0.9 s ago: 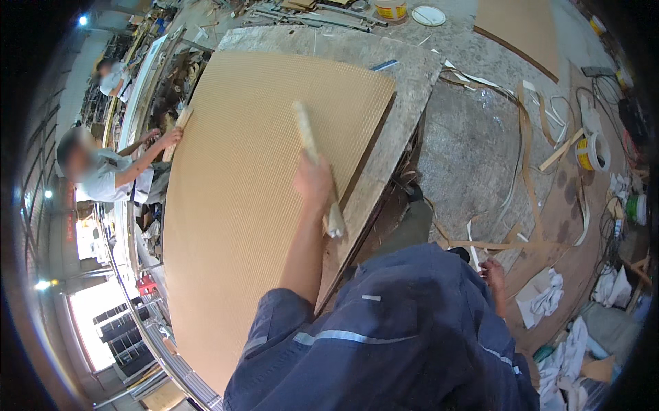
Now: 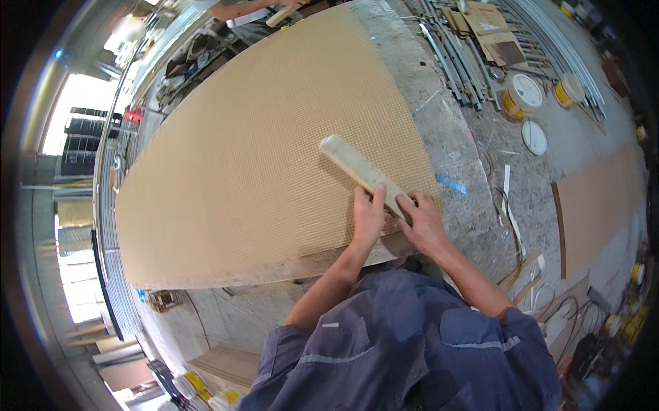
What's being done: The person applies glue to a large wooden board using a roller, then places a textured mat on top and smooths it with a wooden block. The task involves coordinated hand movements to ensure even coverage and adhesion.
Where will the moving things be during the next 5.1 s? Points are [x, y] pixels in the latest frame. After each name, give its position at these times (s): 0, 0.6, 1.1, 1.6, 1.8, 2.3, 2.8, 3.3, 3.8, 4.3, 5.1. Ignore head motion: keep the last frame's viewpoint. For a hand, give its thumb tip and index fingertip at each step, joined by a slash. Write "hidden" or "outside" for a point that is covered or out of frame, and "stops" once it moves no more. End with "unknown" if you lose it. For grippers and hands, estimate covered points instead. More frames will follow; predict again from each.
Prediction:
long pale wooden smoothing block: [371, 178] [345, 102] [357, 121] [369, 142] [389, 198] [429, 306] [441, 304] [426, 295] [411, 293] [328, 310] [190, 207]
left hand: [379, 186]/[379, 188] [335, 204]/[318, 192] [335, 205]/[320, 192] [332, 201]/[320, 192] [336, 209]/[325, 198] [369, 232]/[358, 218] [431, 196]/[410, 173] [375, 190]/[345, 175] [291, 216]/[268, 210] [243, 271]/[231, 265] [290, 370]/[297, 371]
right hand: [402, 223]/[402, 198] [381, 102]/[367, 98] [358, 43]/[352, 37] [411, 147]/[395, 136] [428, 209]/[416, 196] [462, 317]/[453, 306] [448, 303]/[440, 296] [451, 295]/[446, 290] [434, 298]/[428, 289] [343, 320]/[342, 312] [194, 214]/[187, 199]

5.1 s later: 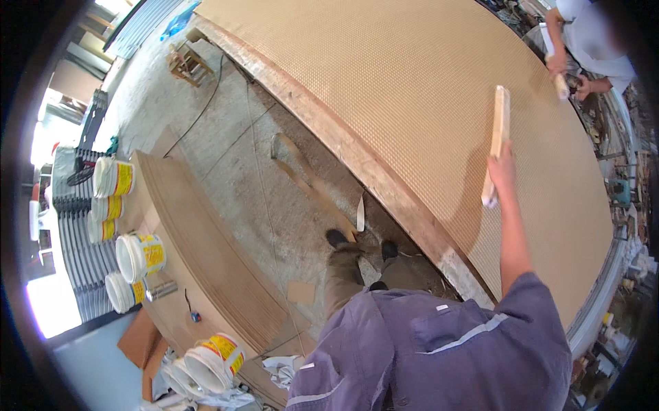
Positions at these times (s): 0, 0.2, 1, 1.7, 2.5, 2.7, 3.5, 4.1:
long pale wooden smoothing block: [498, 146] [463, 80] [467, 94] [284, 35] [287, 13] [284, 20] [273, 25] [411, 129]
left hand: [316, 341]/[314, 342] [295, 307]/[295, 310] [240, 265]/[242, 270] [233, 178]/[238, 183] [224, 186]/[230, 192] [222, 187]/[228, 192] [229, 185]/[234, 191] [214, 192]/[220, 196]
right hand: [493, 156]/[509, 141] [462, 90]/[469, 69] [461, 105]/[471, 86] [289, 49]/[284, 30] [282, 21]/[289, 4] [281, 32]/[286, 13] [273, 36]/[276, 17] [397, 128]/[426, 122]

